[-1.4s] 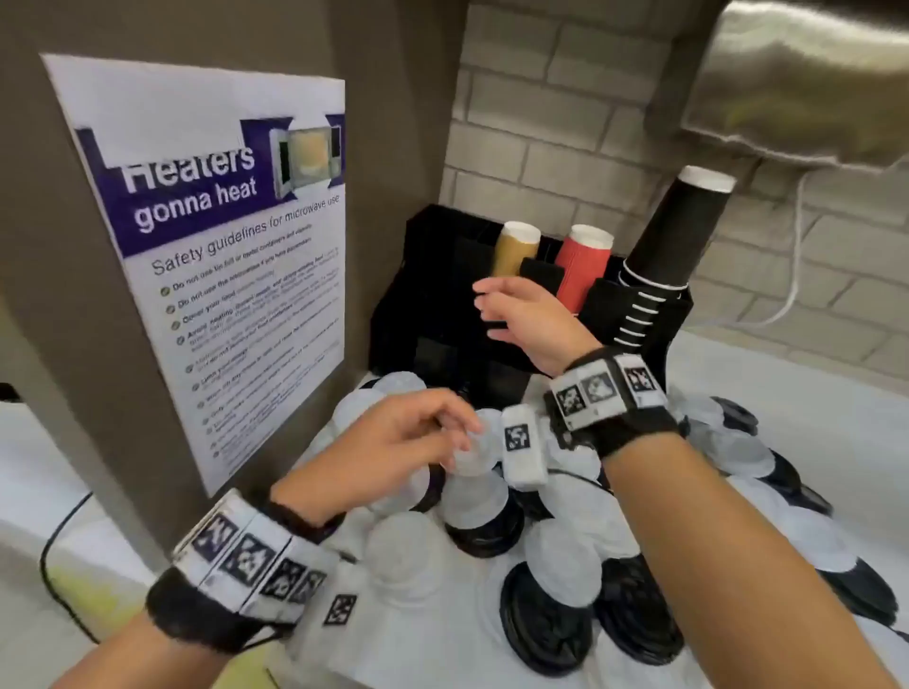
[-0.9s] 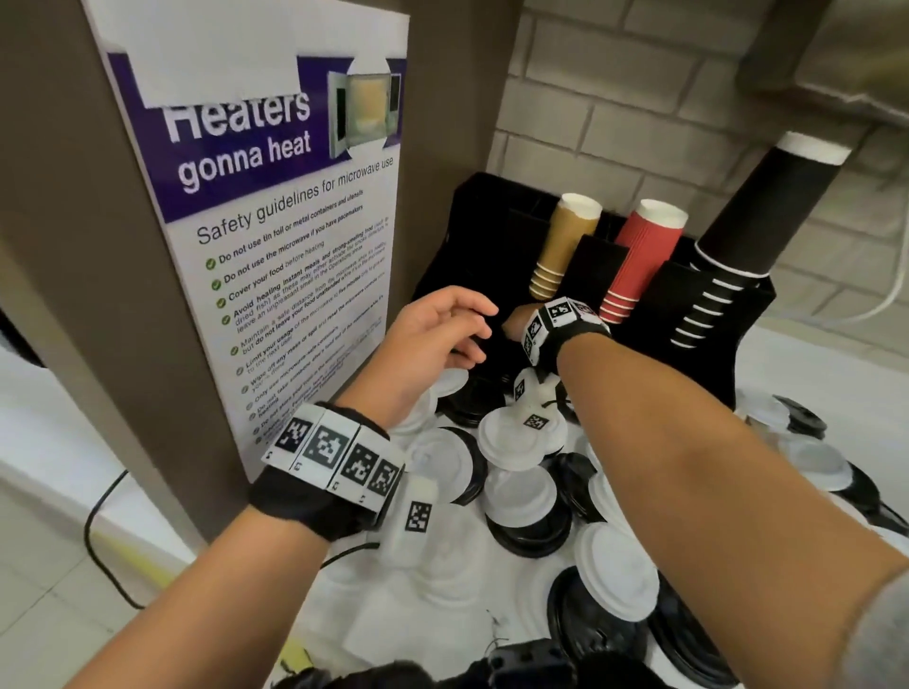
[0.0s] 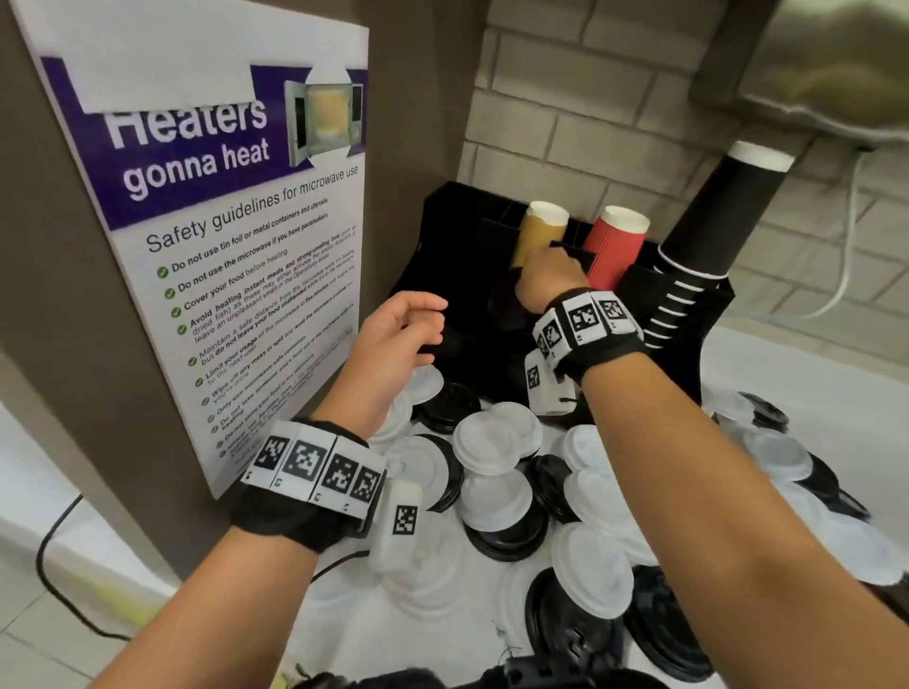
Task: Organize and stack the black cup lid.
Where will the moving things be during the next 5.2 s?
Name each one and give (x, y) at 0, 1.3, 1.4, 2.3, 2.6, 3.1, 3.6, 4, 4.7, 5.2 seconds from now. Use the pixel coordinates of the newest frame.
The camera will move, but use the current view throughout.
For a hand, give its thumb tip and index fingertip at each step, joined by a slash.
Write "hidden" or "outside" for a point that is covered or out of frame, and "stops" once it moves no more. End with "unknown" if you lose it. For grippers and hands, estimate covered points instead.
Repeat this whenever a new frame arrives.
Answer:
stack of black cup lids: (511, 301) (440, 259) (429, 249) (422, 228) (437, 362) (468, 384) (389, 344) (375, 344) (391, 348) (386, 350)
black cup lid: hidden (322, 534) (322, 534) (395, 420) (489, 384) hidden hidden hidden hidden hidden
black cup lid: (445, 473) (445, 473) (445, 473) (445, 473) (445, 473) (445, 473) (445, 473) (445, 473) (411, 478) (411, 485)
white cup lid: (416, 469) (416, 469) (416, 469) (416, 469) (416, 469) (416, 469) (416, 469) (413, 438) hidden hidden
left hand: (437, 315)/(449, 300) (484, 284)/(474, 210) (486, 261)/(472, 200) (469, 262)/(459, 201) (475, 332)/(472, 287) (479, 340)/(485, 304) (428, 319)/(409, 285) (416, 322)/(394, 282) (425, 321)/(413, 291) (419, 325)/(400, 286)
right hand: (529, 277)/(537, 268) (454, 387)/(449, 362) (421, 445)/(412, 423) (367, 382)/(359, 364) (484, 361)/(479, 306) (472, 409)/(484, 332) (433, 463)/(403, 411) (422, 467)/(389, 404) (417, 501)/(395, 431) (439, 499)/(373, 454)

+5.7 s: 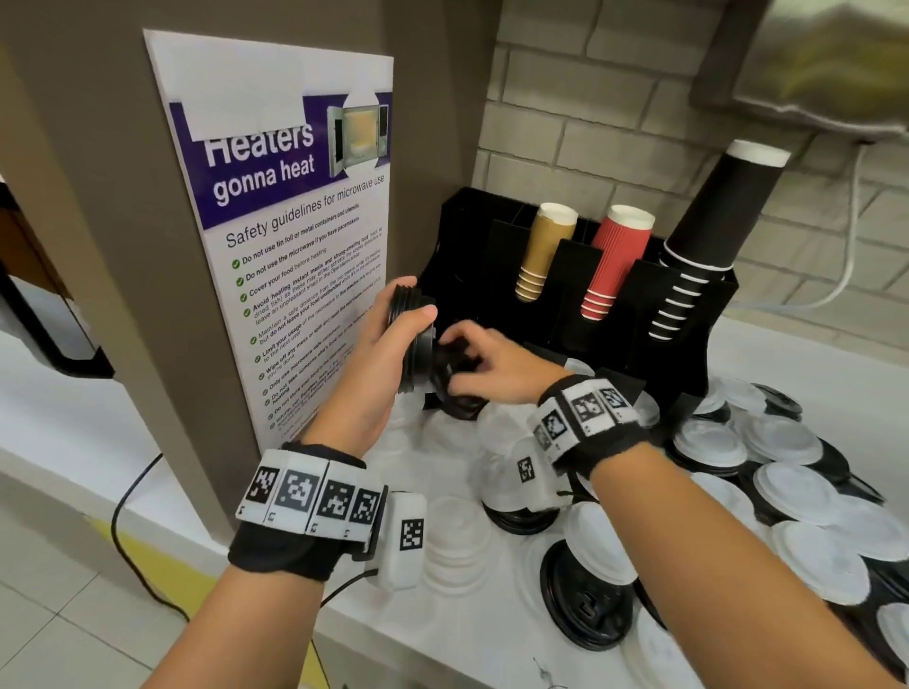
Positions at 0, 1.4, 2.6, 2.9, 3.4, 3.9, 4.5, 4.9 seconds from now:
stack of black cup lids: (412, 338) (425, 335) (482, 360) (481, 363) (419, 307) (413, 304) stops
black cup lid: hidden (443, 392) (506, 363) hidden hidden hidden hidden hidden
left hand: (428, 307)/(429, 277) (445, 305)/(432, 284) (493, 324)/(494, 314) (492, 325)/(489, 312) (451, 293)/(425, 260) (442, 291)/(420, 256) (446, 281)/(422, 242) (444, 290)/(421, 255)
right hand: (444, 386)/(438, 346) (445, 412)/(463, 372) (502, 379)/(502, 316) (493, 386)/(498, 319) (441, 381)/(436, 351) (421, 407)/(404, 361) (418, 403)/(393, 364) (405, 382)/(404, 325)

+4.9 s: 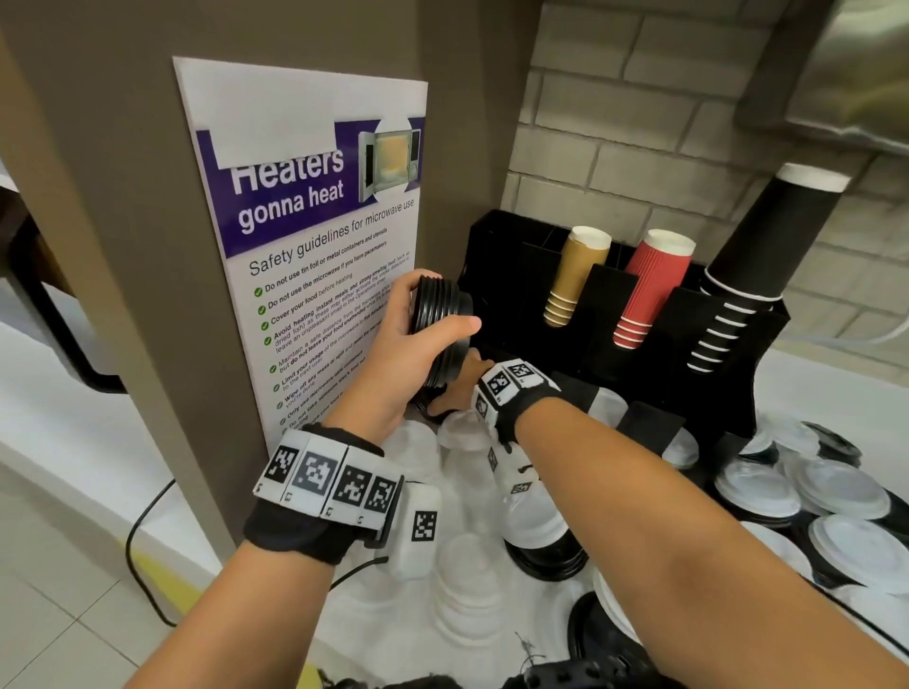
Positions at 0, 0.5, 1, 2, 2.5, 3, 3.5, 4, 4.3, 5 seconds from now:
stack of black cup lids: (440, 330) (457, 361) (547, 429) (486, 384) (482, 375) (522, 386) (543, 424) (594, 461) (595, 454) (506, 396)
black cup lid: (425, 409) (527, 354) (638, 453) hidden hidden hidden hidden hidden hidden hidden
black cup lid: (604, 636) (604, 636) (604, 636) (604, 636) (604, 636) (599, 640) (644, 459) (657, 480) hidden hidden
left hand: (472, 319)/(449, 281) (492, 351)/(468, 311) (572, 415)/(568, 369) (514, 363)/(485, 322) (512, 355)/(482, 315) (551, 372)/(520, 322) (575, 411)/(553, 369) (623, 445)/(617, 396) (624, 434)/(615, 384) (533, 382)/(511, 334)
right hand: (427, 407)/(428, 348) (511, 348)/(531, 320) (576, 461)/(583, 386) (530, 540)/(523, 464) (573, 630)/(530, 530) outside/(555, 566) (611, 471)/(630, 411) (627, 495)/(641, 409) (617, 496)/(637, 407) (548, 566)/(517, 482)

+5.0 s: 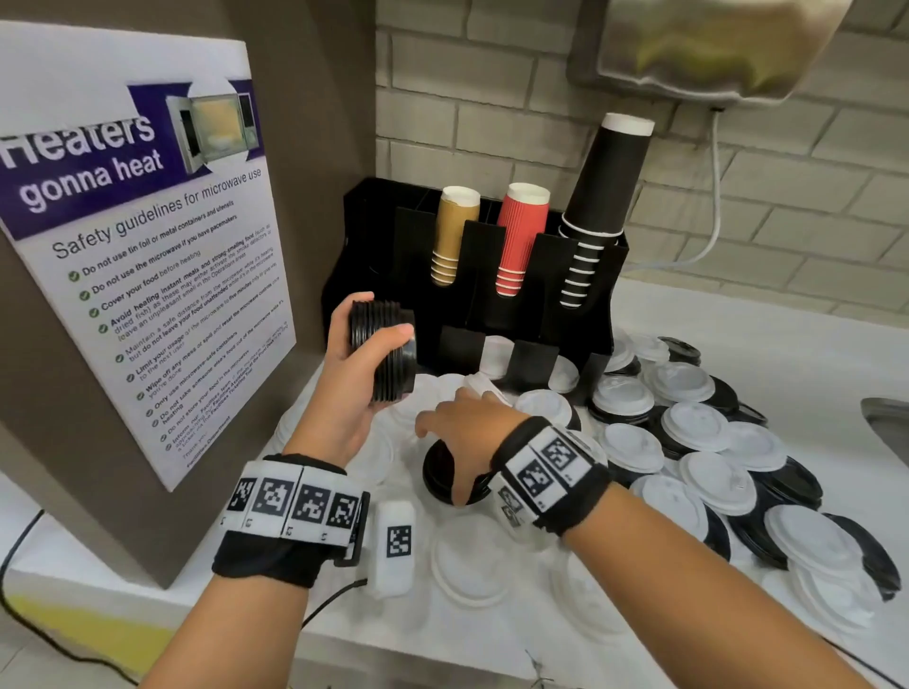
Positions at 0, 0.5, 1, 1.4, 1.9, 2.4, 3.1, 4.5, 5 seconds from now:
stack of black cup lids: (384, 349) (377, 346) (447, 375) (443, 372) (403, 350) (396, 351) (414, 360) (476, 369) (444, 346)
black cup lid: (450, 473) (440, 404) (479, 374) hidden hidden hidden hidden hidden hidden
black cup lid: hidden hidden (481, 439) (481, 439) (481, 439) (484, 442) (493, 444) (543, 364) hidden
left hand: (404, 331)/(381, 292) (395, 319)/(380, 291) (463, 356)/(458, 324) (458, 349)/(451, 317) (426, 329)/(401, 295) (418, 329)/(392, 295) (437, 339)/(410, 303) (497, 351)/(477, 312) (469, 338)/(440, 297)
right hand: (453, 496)/(420, 431) (429, 427)/(432, 366) (481, 389)/(484, 325) (463, 401)/(472, 333) (462, 432)/(478, 403) (492, 458)/(482, 402) (508, 458)/(490, 399) (506, 394)/(503, 322) (478, 356)/(472, 298)

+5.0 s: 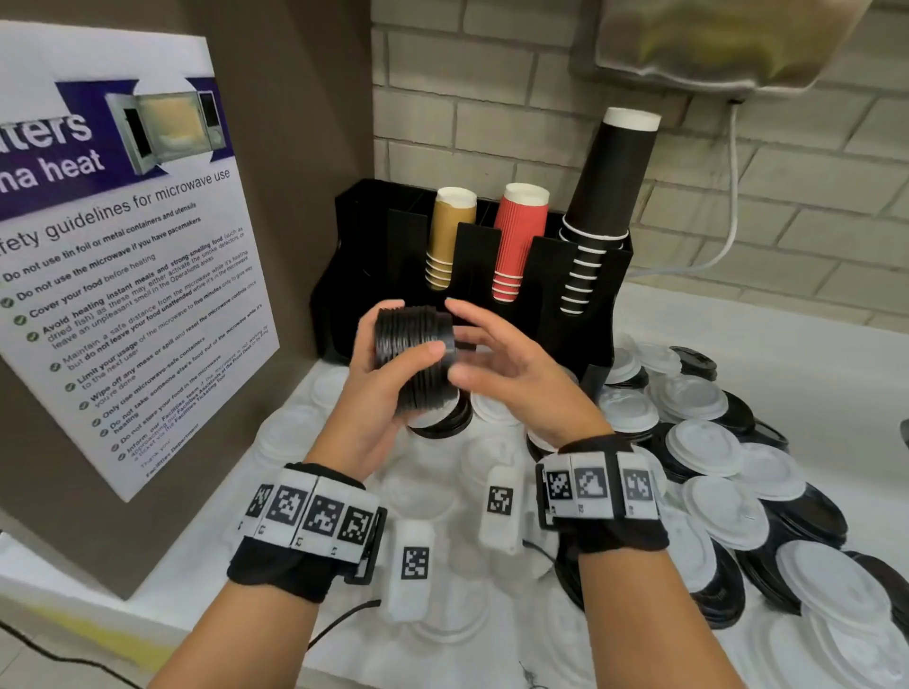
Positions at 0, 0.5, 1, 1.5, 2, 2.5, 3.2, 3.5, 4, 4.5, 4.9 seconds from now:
stack of black cup lids: (415, 357) (337, 333) (310, 323) (319, 350) (374, 375) (439, 394) (432, 360) (399, 349) (449, 379) (488, 405) (499, 427)
black cup lid: (445, 420) (438, 427) (432, 418) (439, 424) (458, 377) (472, 399) hidden hidden hidden hidden hidden
white cup lid: (433, 412) (418, 412) (368, 373) hidden hidden hidden hidden hidden hidden hidden hidden
black cup lid: (570, 572) (570, 572) (570, 572) (570, 572) (570, 572) (570, 572) (570, 572) (570, 572) (585, 579) (589, 494) (552, 450)
left hand: (439, 349)/(413, 305) (356, 319)/(326, 281) (327, 306)/(301, 271) (337, 336)/(310, 296) (393, 365)/(373, 325) (457, 385)/(453, 345) (454, 355)/(433, 311) (418, 337)/(399, 304) (472, 373)/(454, 327) (515, 401)/(499, 357) (523, 428)/(515, 374)
right hand: (450, 368)/(447, 305) (418, 438)/(421, 377) (368, 406)/(365, 322) (445, 452)/(425, 400) (455, 363)/(461, 332) (480, 418)/(480, 353) (532, 374)/(549, 312) (603, 439)/(596, 430) (613, 630)/(576, 524) (583, 534)/(580, 452) (547, 472)/(564, 395)

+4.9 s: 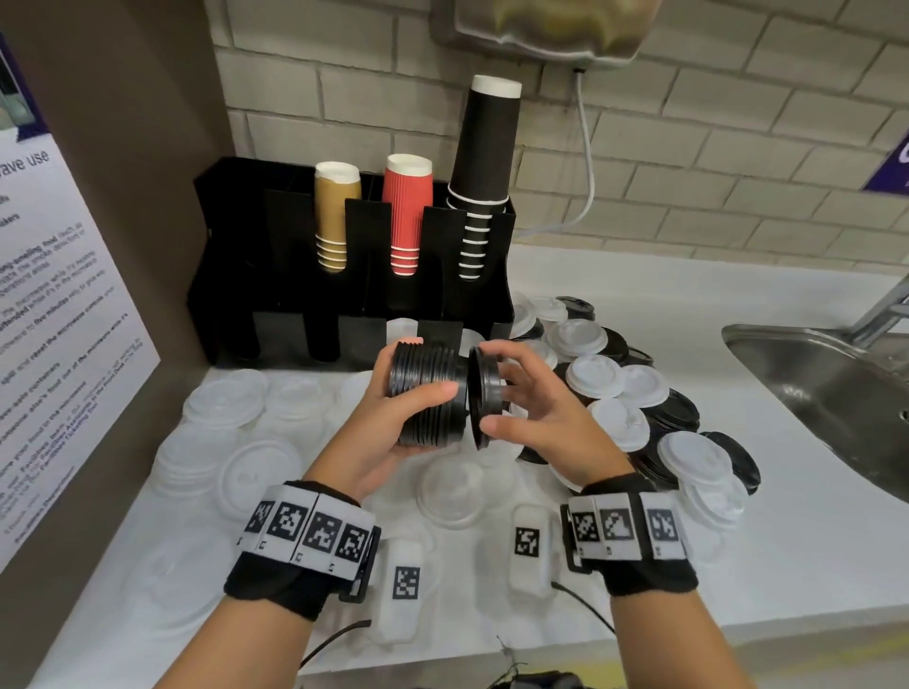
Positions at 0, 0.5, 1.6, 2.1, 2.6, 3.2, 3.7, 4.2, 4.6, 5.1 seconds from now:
stack of black cup lids: (426, 393) (432, 391) (339, 358) (343, 361) (365, 368) (417, 387) (421, 376) (399, 363) (394, 356) (387, 345)
black cup lid: (474, 405) (474, 405) (474, 405) (456, 398) (455, 346) (458, 383) hidden hidden hidden hidden
white cup lid: hidden hidden hidden hidden hidden hidden hidden (539, 411) (529, 405) (573, 453)
left hand: (450, 389)/(432, 341) (451, 386)/(430, 334) (360, 351)/(328, 308) (365, 356)/(335, 311) (387, 361)/(359, 320) (436, 382)/(411, 336) (425, 352)/(427, 325) (367, 334)/(395, 326) (364, 325)/(395, 322) (350, 310)/(378, 306)
right hand: (477, 423)/(480, 352) (454, 426)/(463, 345) (430, 392)/(433, 351) (452, 410)/(469, 379) (440, 333)/(451, 309) (461, 394)/(453, 339) (446, 383)/(467, 341) (520, 333)/(503, 324) (532, 431)/(524, 376) (573, 487)/(553, 423)

